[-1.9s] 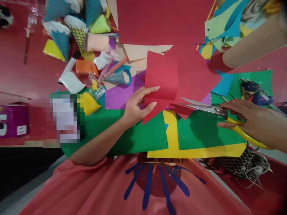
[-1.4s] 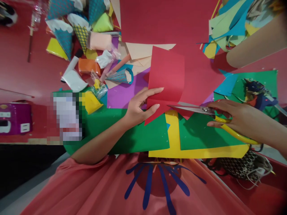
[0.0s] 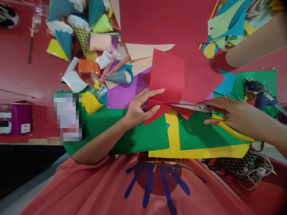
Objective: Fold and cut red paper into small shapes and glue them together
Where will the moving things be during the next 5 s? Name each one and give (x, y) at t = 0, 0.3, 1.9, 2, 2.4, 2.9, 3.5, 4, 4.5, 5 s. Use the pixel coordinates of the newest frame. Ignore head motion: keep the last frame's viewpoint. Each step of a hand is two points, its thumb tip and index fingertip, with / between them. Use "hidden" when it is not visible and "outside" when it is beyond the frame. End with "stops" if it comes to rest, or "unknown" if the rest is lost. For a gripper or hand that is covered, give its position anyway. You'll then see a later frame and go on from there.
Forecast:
scissors with red and yellow handles: (205, 109) (204, 109) hidden (202, 109) (199, 110) (200, 110) (198, 111) (197, 112) stops
left hand: (159, 107)/(162, 90) (159, 107)/(162, 91) (161, 106)/(164, 89) (161, 107)/(165, 91) (162, 108)/(167, 92) (163, 109)/(167, 92) (164, 110)/(168, 92) stops

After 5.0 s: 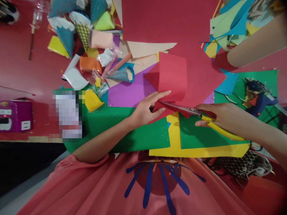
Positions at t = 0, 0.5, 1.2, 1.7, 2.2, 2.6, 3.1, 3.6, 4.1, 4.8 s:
scissors with red and yellow handles: (197, 112) (197, 112) (207, 94) (203, 72) stops
small creased red paper square: (164, 112) (164, 112) (157, 104) (158, 102) (159, 104) (160, 103) (161, 104) (160, 104) (160, 113) (162, 112)
red rectangular paper piece: (173, 76) (174, 77) (159, 67) stops
left hand: (165, 109)/(171, 92) (167, 110)/(172, 92) (162, 101)/(161, 78) (157, 99)/(162, 87) (159, 101)/(165, 90) (159, 100)/(164, 90) (159, 101)/(165, 91) (169, 104)/(170, 93) (177, 103)/(171, 105) (177, 101)/(169, 105)
right hand: (193, 123)/(194, 112) (193, 123)/(193, 112) (200, 103)/(205, 93) (206, 84)/(210, 68) (180, 94)/(175, 81) (184, 91)/(180, 82) (194, 84)/(177, 79) (183, 96)/(166, 87) (176, 104)/(164, 90) (175, 103)/(164, 90)

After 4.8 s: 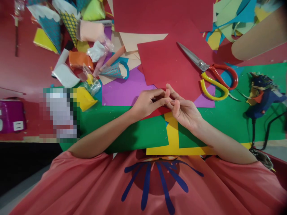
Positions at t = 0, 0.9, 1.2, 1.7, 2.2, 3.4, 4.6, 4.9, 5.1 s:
small creased red paper square: (158, 111) (164, 89) (165, 85) (168, 87) (168, 88) (170, 84) (169, 79) (168, 81) (167, 81)
left hand: (174, 99)/(166, 103) (161, 90)/(164, 77) (163, 89)/(159, 70) (166, 99)/(167, 83) (168, 101)/(168, 82) (158, 88)/(152, 87) (152, 81)/(151, 70) (151, 89)/(162, 83) (154, 87)/(160, 82)
right hand: (173, 101)/(161, 86) (179, 77)/(182, 71) (169, 88)/(172, 72) (160, 105)/(167, 75) (162, 103)/(165, 79) (172, 91)/(177, 73) (185, 79)/(183, 82) (186, 80)/(183, 80) (185, 83)/(180, 81)

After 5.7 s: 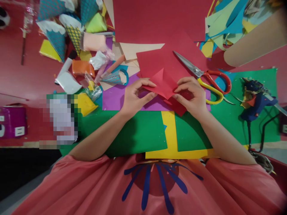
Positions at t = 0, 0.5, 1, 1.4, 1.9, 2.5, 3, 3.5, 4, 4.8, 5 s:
small creased red paper square: (161, 84) (162, 96) (158, 103) (159, 99) (157, 97) stops
left hand: (157, 93)/(154, 88) (158, 94)/(151, 80) (161, 99)/(158, 78) (167, 106)/(160, 74) (164, 102)/(155, 72) (163, 100)/(154, 72) (164, 103)/(155, 72) (163, 102)/(156, 74) (161, 102)/(156, 74) (163, 104)/(157, 75) (163, 104)/(158, 75)
right hand: (172, 94)/(174, 93) (169, 101)/(175, 89) (164, 103)/(165, 96) (169, 96)/(168, 94) (163, 104)/(168, 103) (169, 100)/(168, 102) (168, 102)/(169, 105) (168, 101)/(167, 104) (168, 101)/(167, 105) (166, 104)/(168, 106) (166, 103)/(167, 106)

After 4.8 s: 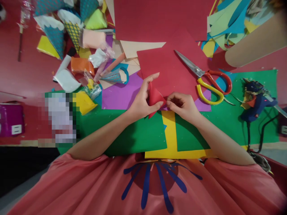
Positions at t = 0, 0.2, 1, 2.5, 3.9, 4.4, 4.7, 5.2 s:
small creased red paper square: (156, 97) (156, 97) (162, 92) (160, 99) (159, 101) (164, 91) (165, 90) (169, 85)
left hand: (163, 103)/(158, 74) (163, 104)/(158, 74) (156, 94)/(151, 71) (158, 90)/(151, 75) (149, 80)/(149, 77) (164, 92)/(148, 102) (166, 92)/(153, 103) (166, 93)/(156, 103)
right hand: (166, 103)/(168, 105) (166, 103)/(168, 106) (171, 95)/(174, 99) (169, 100)/(172, 103) (169, 102)/(173, 104) (172, 94)/(177, 98) (174, 92)/(178, 97) (176, 88)/(180, 93)

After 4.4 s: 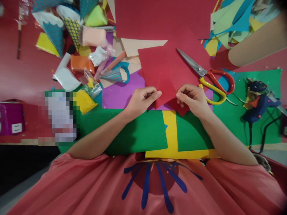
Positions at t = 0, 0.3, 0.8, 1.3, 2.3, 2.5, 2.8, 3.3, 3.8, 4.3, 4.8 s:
small creased red paper square: (165, 91) (166, 89) (171, 84) (173, 82) (175, 81) (175, 81) (174, 84) (167, 89) (159, 88) (167, 99) (162, 89)
left hand: (165, 91)/(149, 101) (168, 92)/(154, 103) (168, 92)/(157, 102) (168, 93)/(158, 102) (167, 98)/(159, 104) (166, 101)/(160, 104) (165, 102)/(158, 106) (171, 109)/(164, 77) (156, 87)/(157, 83) (169, 101)/(165, 92) (160, 89)/(157, 85)
right hand: (174, 94)/(178, 98) (176, 92)/(180, 96) (178, 87)/(182, 93) (181, 84)/(184, 90) (183, 82)/(187, 88) (184, 82)/(187, 88) (183, 84)/(184, 91) (174, 93)/(179, 99) (168, 101)/(179, 105) (168, 101)/(167, 93) (179, 92)/(178, 75)

